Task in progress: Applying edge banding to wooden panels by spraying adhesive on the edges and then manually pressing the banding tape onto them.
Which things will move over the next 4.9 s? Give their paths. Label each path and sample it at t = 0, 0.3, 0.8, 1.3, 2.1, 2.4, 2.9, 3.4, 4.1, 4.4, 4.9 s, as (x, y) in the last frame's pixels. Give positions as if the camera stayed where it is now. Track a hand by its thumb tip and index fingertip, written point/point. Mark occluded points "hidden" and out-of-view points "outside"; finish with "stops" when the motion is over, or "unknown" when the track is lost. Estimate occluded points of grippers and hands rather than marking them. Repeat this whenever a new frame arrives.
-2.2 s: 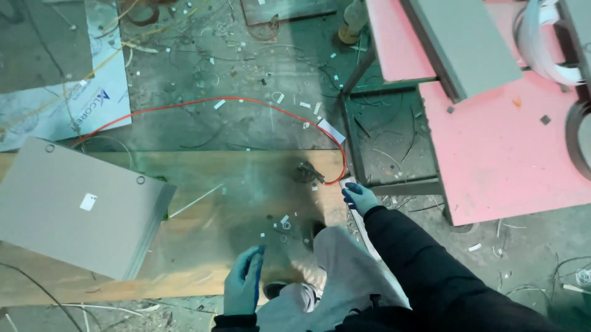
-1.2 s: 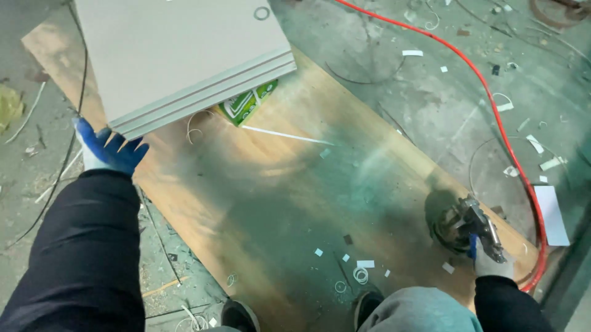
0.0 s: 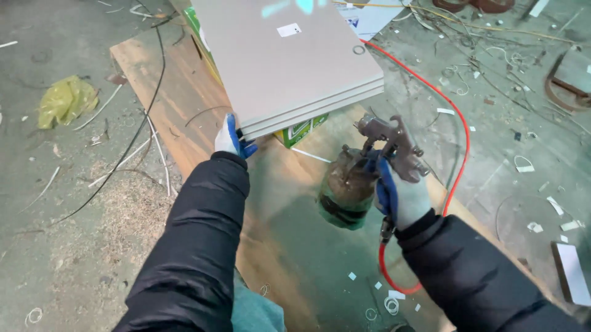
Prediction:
metal spray gun with canister and red hose: (365, 173) (341, 178) (327, 175) (371, 187) (410, 207) (400, 206) stops
stack of grey wooden panels: (288, 51) (291, 53) (288, 50) (285, 40) (293, 33) stops
left hand: (231, 116)/(233, 124) (209, 133)/(214, 140) (237, 103)/(230, 102) (252, 107)/(229, 101) (268, 121)/(222, 103) (268, 121)/(223, 106) (268, 119)/(237, 105) (264, 119)/(236, 108) (259, 121)/(237, 113) stops
right hand: (389, 160)/(402, 138) (349, 174)/(354, 167) (332, 169)/(342, 159) (380, 174)/(385, 180) (415, 220)/(431, 214) (437, 179)/(462, 175) (374, 91)/(389, 63) (379, 96)/(385, 64) (370, 91)/(386, 64) stops

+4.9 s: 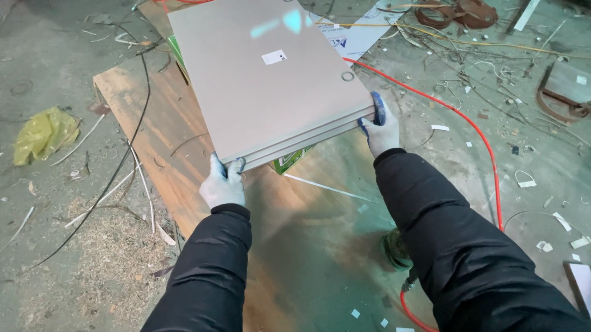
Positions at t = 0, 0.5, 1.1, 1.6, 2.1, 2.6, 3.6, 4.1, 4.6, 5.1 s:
metal spray gun with canister and red hose: (395, 249) (395, 249) (395, 249) (395, 249) (395, 249) (395, 249) (395, 249) (403, 252) (403, 254) (366, 239)
stack of grey wooden panels: (271, 71) (269, 71) (269, 71) (270, 70) (271, 70) (271, 70) (264, 90) (265, 88) (267, 85) (269, 81)
left hand: (242, 159)/(216, 153) (242, 160)/(216, 154) (240, 161)/(215, 154) (242, 167)/(218, 161) (241, 169)/(220, 162) (240, 170)/(219, 162) (216, 145)/(216, 146) (224, 143)/(223, 154) (239, 143)/(237, 157) (247, 146)/(246, 161)
right hand: (359, 119)/(374, 91) (359, 119)/(375, 91) (356, 121)/(375, 92) (355, 124)/(374, 102) (358, 123)/(375, 103) (357, 123)/(376, 104) (471, 232)/(463, 233) (407, 260)/(436, 244) (400, 252)/(414, 248) (389, 201)/(385, 211)

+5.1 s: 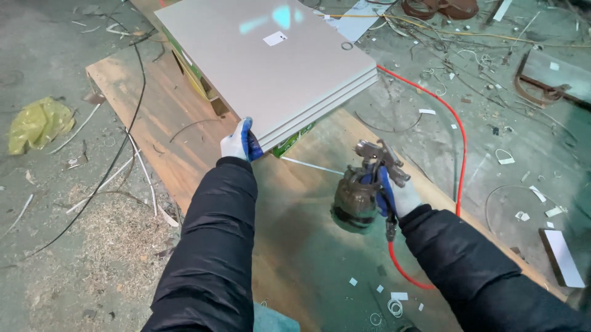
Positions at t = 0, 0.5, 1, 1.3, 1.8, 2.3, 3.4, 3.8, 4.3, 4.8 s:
metal spray gun with canister and red hose: (366, 186) (362, 190) (317, 183) (340, 179) (389, 192) (327, 188) (346, 179) (332, 185) (326, 189) (324, 193)
right hand: (384, 164)/(380, 174) (374, 162)/(373, 175) (348, 159)/(351, 170) (355, 164)/(367, 187) (382, 173)/(396, 193) (328, 166)/(340, 179) (333, 167)/(336, 166) (323, 169)/(326, 167) (318, 178)/(323, 173) (311, 178)/(318, 171)

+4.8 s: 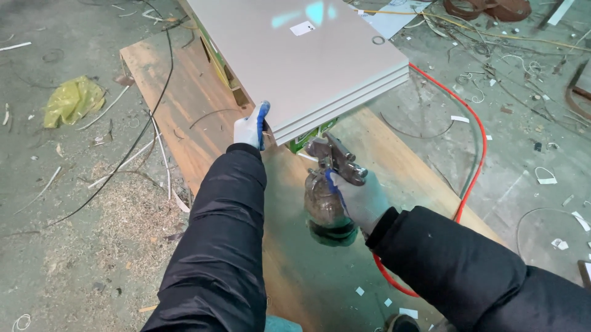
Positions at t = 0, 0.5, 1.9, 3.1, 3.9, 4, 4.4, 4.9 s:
metal spray gun with canister and red hose: (331, 189) (330, 189) (344, 183) (341, 181) (329, 187) (340, 183) (323, 193) (337, 183)
left hand: (268, 106)/(265, 124) (268, 107)/(265, 124) (260, 104)/(259, 122) (243, 104)/(250, 120) (259, 103)/(258, 118) stops
right hand: (322, 174)/(331, 167) (323, 176)/(331, 170) (339, 165)/(345, 163) (344, 164)/(344, 172) (333, 168)/(337, 171) (343, 166)/(346, 173) (322, 179)/(328, 179) (342, 161)/(345, 170)

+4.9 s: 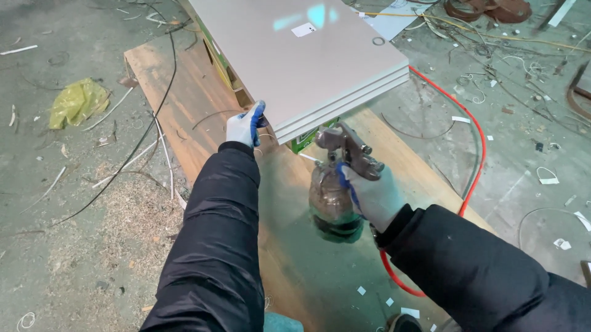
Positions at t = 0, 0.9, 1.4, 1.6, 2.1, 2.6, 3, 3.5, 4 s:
metal spray gun with canister and red hose: (339, 182) (342, 174) (355, 171) (359, 168) (353, 177) (379, 167) (375, 171) (359, 183) (384, 168)
right hand: (345, 160)/(347, 168) (348, 158)/(351, 172) (363, 151)/(367, 166) (366, 151)/(369, 164) (356, 161)/(362, 162) (387, 147)/(389, 161) (382, 157)/(388, 166) (370, 163)/(375, 173) (393, 148)/(396, 164)

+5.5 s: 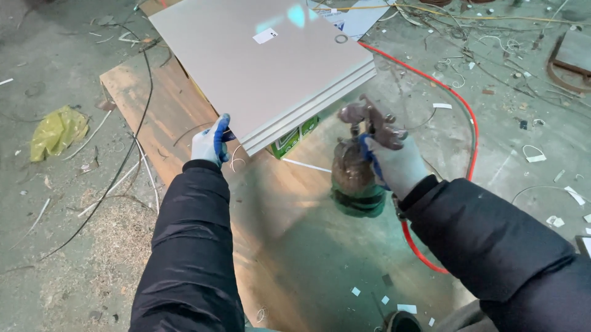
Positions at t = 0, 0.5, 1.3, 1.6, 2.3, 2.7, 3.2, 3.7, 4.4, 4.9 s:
metal spray gun with canister and red hose: (362, 155) (382, 141) (389, 133) (371, 146) (378, 149) (403, 134) (398, 138) (402, 134) (408, 124) (380, 147)
right hand: (366, 134)/(369, 146) (387, 120)/(388, 137) (398, 111)/(396, 129) (377, 127)/(380, 145) (387, 128)/(389, 144) (411, 113)/(410, 133) (408, 115)/(407, 133) (411, 105)/(413, 126) (421, 99)/(419, 120) (386, 127)/(388, 145)

